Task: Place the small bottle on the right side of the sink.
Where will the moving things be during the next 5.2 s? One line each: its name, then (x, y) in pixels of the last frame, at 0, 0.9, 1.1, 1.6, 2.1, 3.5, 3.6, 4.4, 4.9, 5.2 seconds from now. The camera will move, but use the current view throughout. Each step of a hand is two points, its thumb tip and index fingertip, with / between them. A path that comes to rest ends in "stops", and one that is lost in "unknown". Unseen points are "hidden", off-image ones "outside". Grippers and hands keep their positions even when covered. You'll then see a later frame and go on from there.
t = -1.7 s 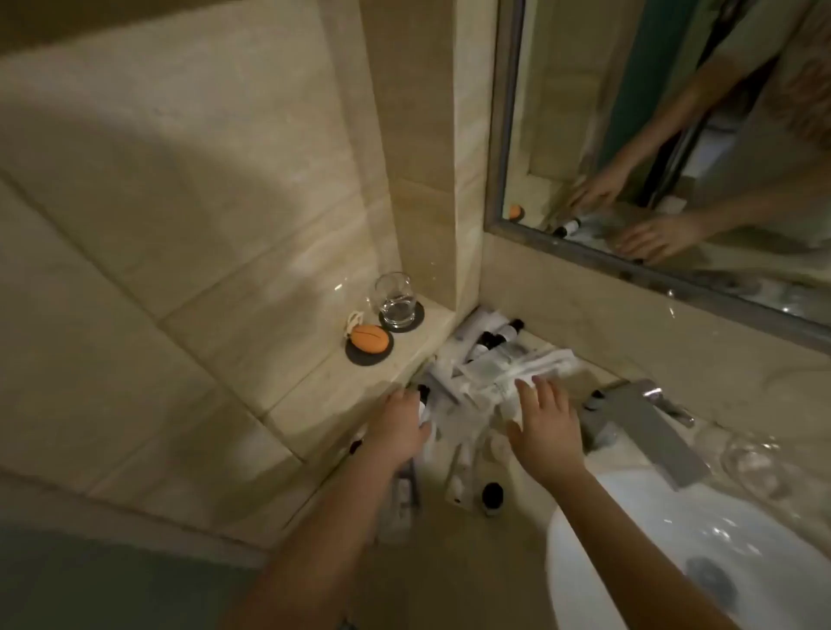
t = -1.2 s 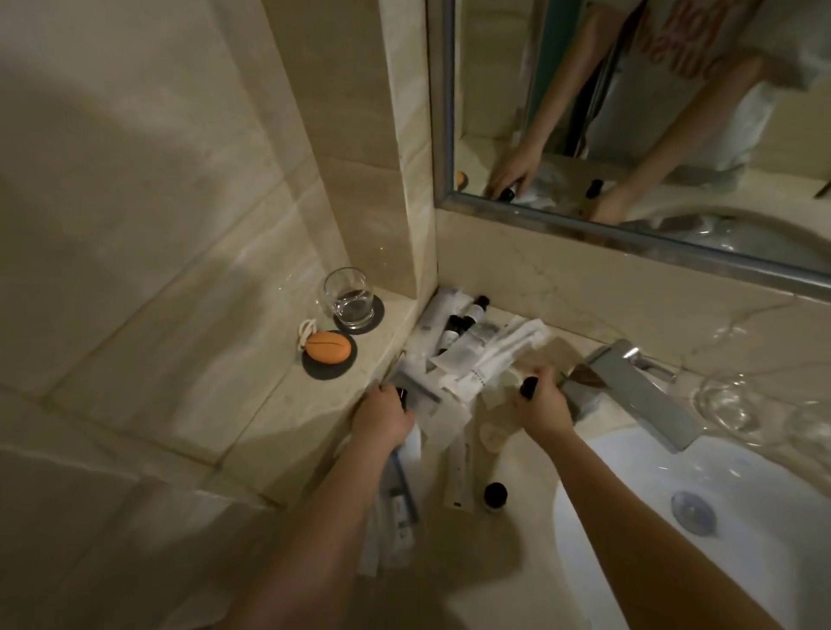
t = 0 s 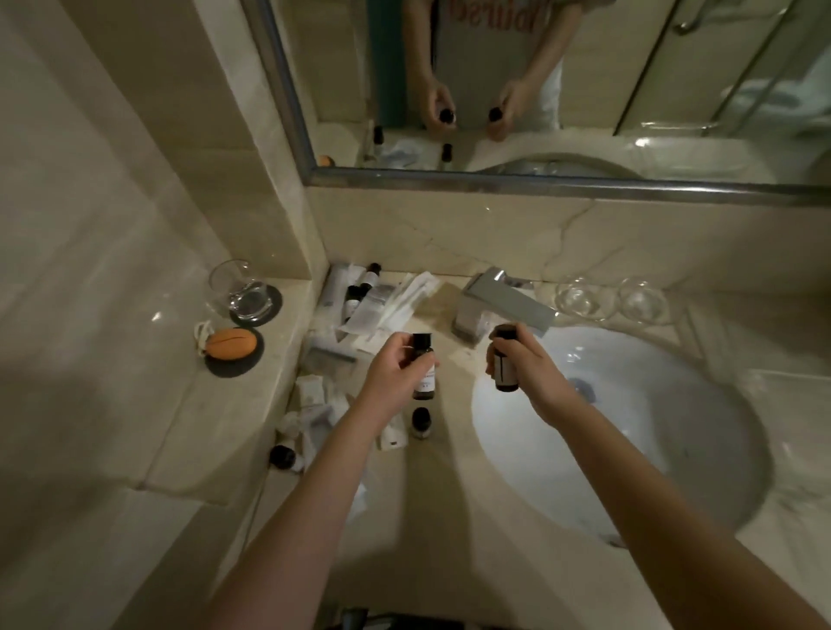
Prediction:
small dark bottle with white label: (423, 366) (763, 359) (800, 335) (798, 285) (787, 288) outside stops
small dark bottle with white label: (505, 359) outside outside outside outside outside stops
left hand: (432, 352)/(428, 345) (766, 351)/(766, 338) (803, 331)/(797, 317) (794, 292)/(796, 275) (790, 302)/(779, 287) (828, 291)/(797, 273) (819, 294)/(793, 272) (587, 363)/(573, 341) (370, 418)/(358, 398) (306, 438)/(281, 416)
right hand: (494, 341)/(491, 342) outside outside outside (823, 307)/outside outside outside (631, 374)/(629, 357) (425, 442)/(423, 392) (408, 427)/(411, 418)

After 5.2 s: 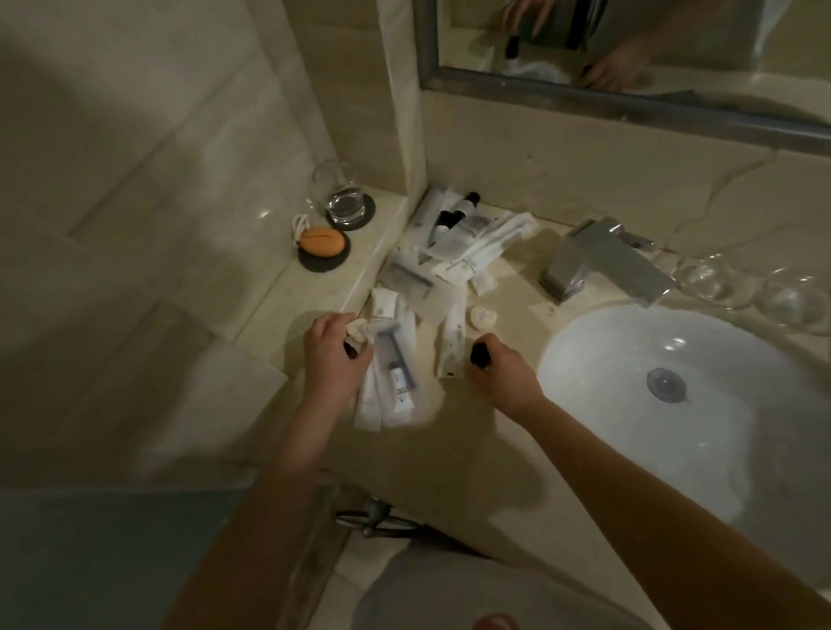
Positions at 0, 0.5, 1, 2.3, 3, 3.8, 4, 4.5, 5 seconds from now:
small dark bottle with white label: (351, 349) (349, 358) (370, 332) outside outside outside outside outside outside
small dark bottle with white label: (480, 355) (445, 331) (486, 325) outside outside outside outside outside outside
left hand: (369, 343)/(352, 318) (366, 364)/(347, 347) (386, 336)/(377, 321) outside outside outside outside outside outside
right hand: (468, 362)/(473, 355) (430, 327)/(441, 322) (473, 324)/(480, 314) outside outside outside outside outside outside

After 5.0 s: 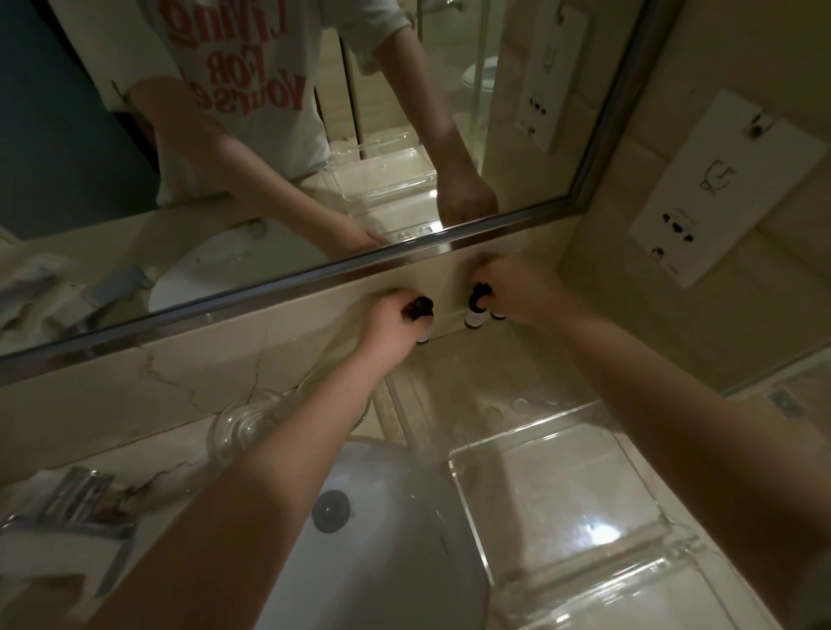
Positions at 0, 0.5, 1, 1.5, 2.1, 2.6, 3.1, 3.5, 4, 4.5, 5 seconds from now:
small dark bottle with white label: (422, 321) (449, 314) stops
left hand: (428, 319)/(426, 308) (447, 311)/(453, 307) (447, 310)/(448, 314) (438, 318)/(424, 291) (207, 524)/(190, 476) outside outside outside outside outside outside
right hand: (479, 295)/(474, 287) (484, 293)/(475, 287) (477, 299)/(467, 287) (479, 300)/(476, 287) (311, 505)/(308, 450) outside outside outside outside outside outside

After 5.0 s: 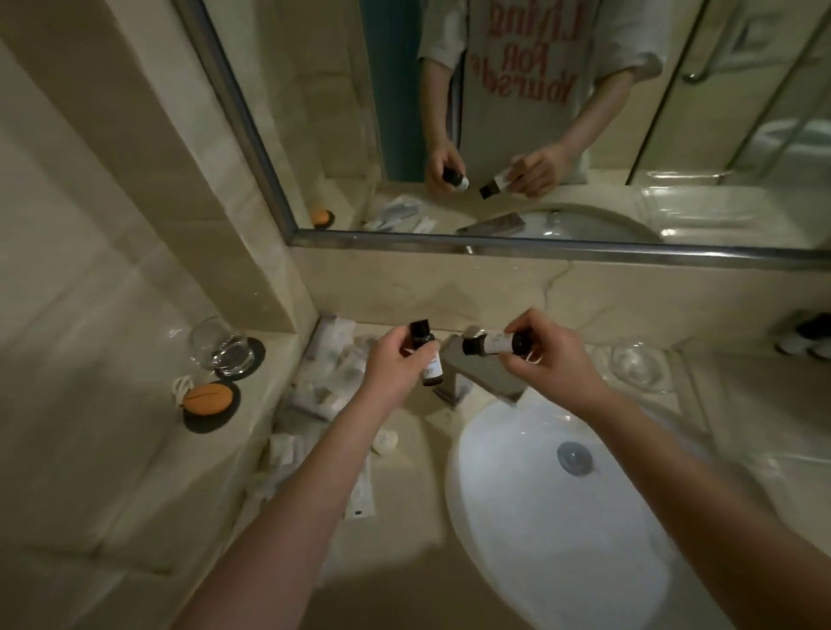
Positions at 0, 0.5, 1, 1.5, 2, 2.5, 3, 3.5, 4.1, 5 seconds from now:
small dark bottle with white label: (427, 353) (646, 367) (742, 341) (737, 345) (744, 347) (748, 346) (737, 331) stops
small dark bottle with white label: (496, 344) (750, 397) (827, 405) (789, 396) (801, 377) (802, 374) (765, 334) (770, 334) stops
left hand: (432, 342)/(430, 335) (670, 362)/(656, 349) (768, 345)/(748, 326) (763, 356)/(739, 332) (764, 346)/(751, 331) (764, 344)/(758, 326) (753, 324)/(744, 322) (756, 319)/(742, 319) (760, 318)/(740, 306) (563, 414)/(538, 399)
right hand: (505, 358)/(509, 341) (754, 418)/(780, 406) outside (798, 398)/(801, 391) (811, 377)/(810, 359) (828, 366)/(823, 362) (797, 317)/(781, 312) (795, 318)/(782, 313) (816, 325)/(807, 306) (634, 443)/(629, 413)

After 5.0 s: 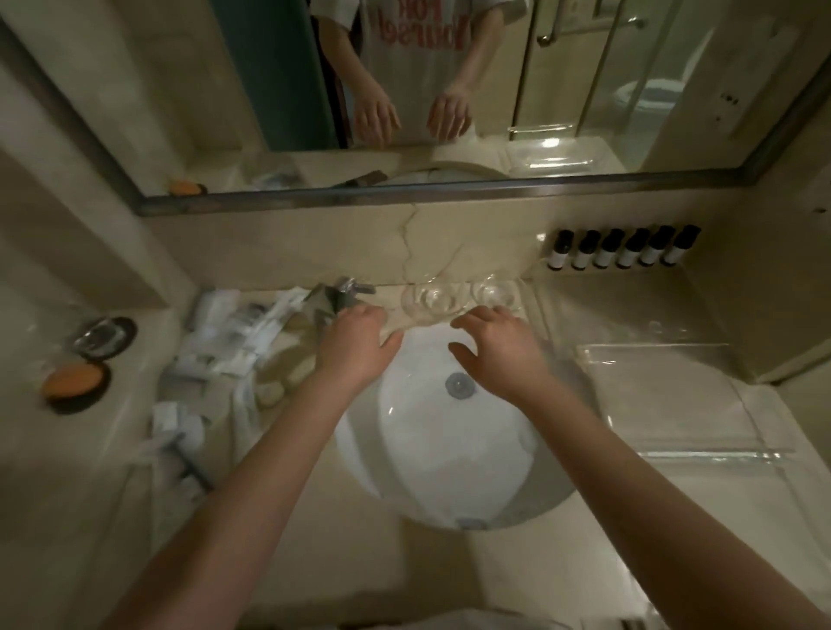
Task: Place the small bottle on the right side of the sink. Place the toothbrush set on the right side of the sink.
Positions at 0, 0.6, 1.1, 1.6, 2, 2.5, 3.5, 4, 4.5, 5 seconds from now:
frosted packet with razor and tube: (186, 474) (186, 474) (179, 475) (174, 478) (155, 478) (269, 406) (570, 313) (578, 308) stops
frosted packet with razor and tube: (188, 374) (188, 374) (188, 374) (179, 380) (213, 394) (347, 380) (624, 308) (615, 304) (609, 298) (610, 298)
left hand: (398, 330)/(383, 323) (196, 457)/(179, 445) (189, 455)/(157, 457) (188, 463)/(145, 451) (168, 459)/(164, 455) (286, 382)/(259, 400) (579, 292)/(567, 286) (577, 302)/(559, 300) stops
right hand: (452, 343)/(452, 321) (263, 439)/(267, 409) (184, 391)/(190, 353) (184, 389)/(197, 381) (198, 399)/(212, 385) (340, 390)/(340, 376) (615, 317)/(633, 299) (615, 312)/(637, 293) (610, 301)/(622, 296) (609, 306)/(626, 294)

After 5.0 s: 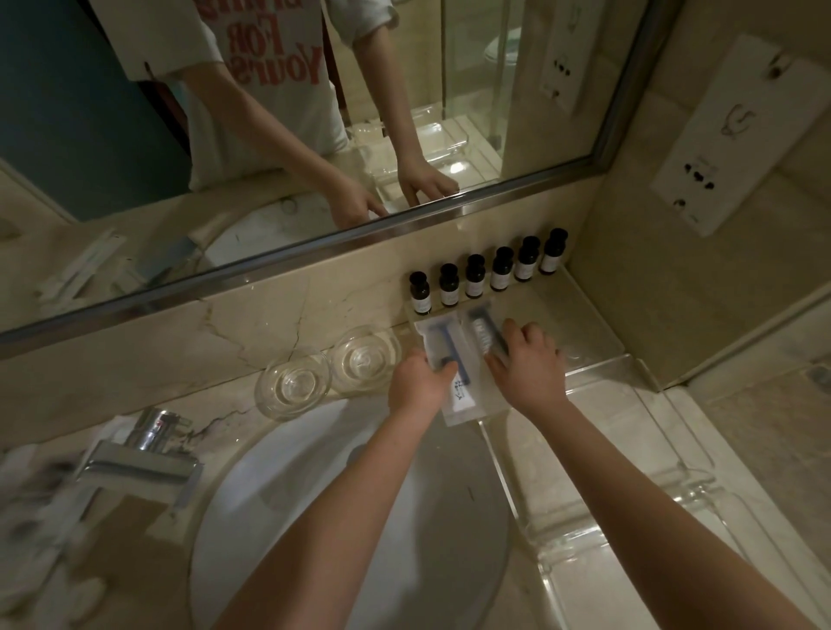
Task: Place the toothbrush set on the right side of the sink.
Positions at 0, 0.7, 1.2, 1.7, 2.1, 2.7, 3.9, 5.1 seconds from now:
frosted packet with razor and tube: (488, 339) (489, 357) stops
white frosted toiletry packet: outside outside outside outside outside (7, 488) outside (427, 359)
white frosted toiletry packet: (23, 512) (23, 512) (23, 512) (23, 512) (23, 512) (37, 492) outside (530, 378)
left hand: (452, 357)/(432, 363) (296, 475)/(275, 439) outside outside outside outside outside (418, 392)/(421, 389)
right hand: (488, 353)/(506, 329) (367, 461)/(380, 405) outside (6, 604)/(21, 539) (15, 568)/outside (42, 504)/(37, 503) outside (519, 388)/(528, 387)

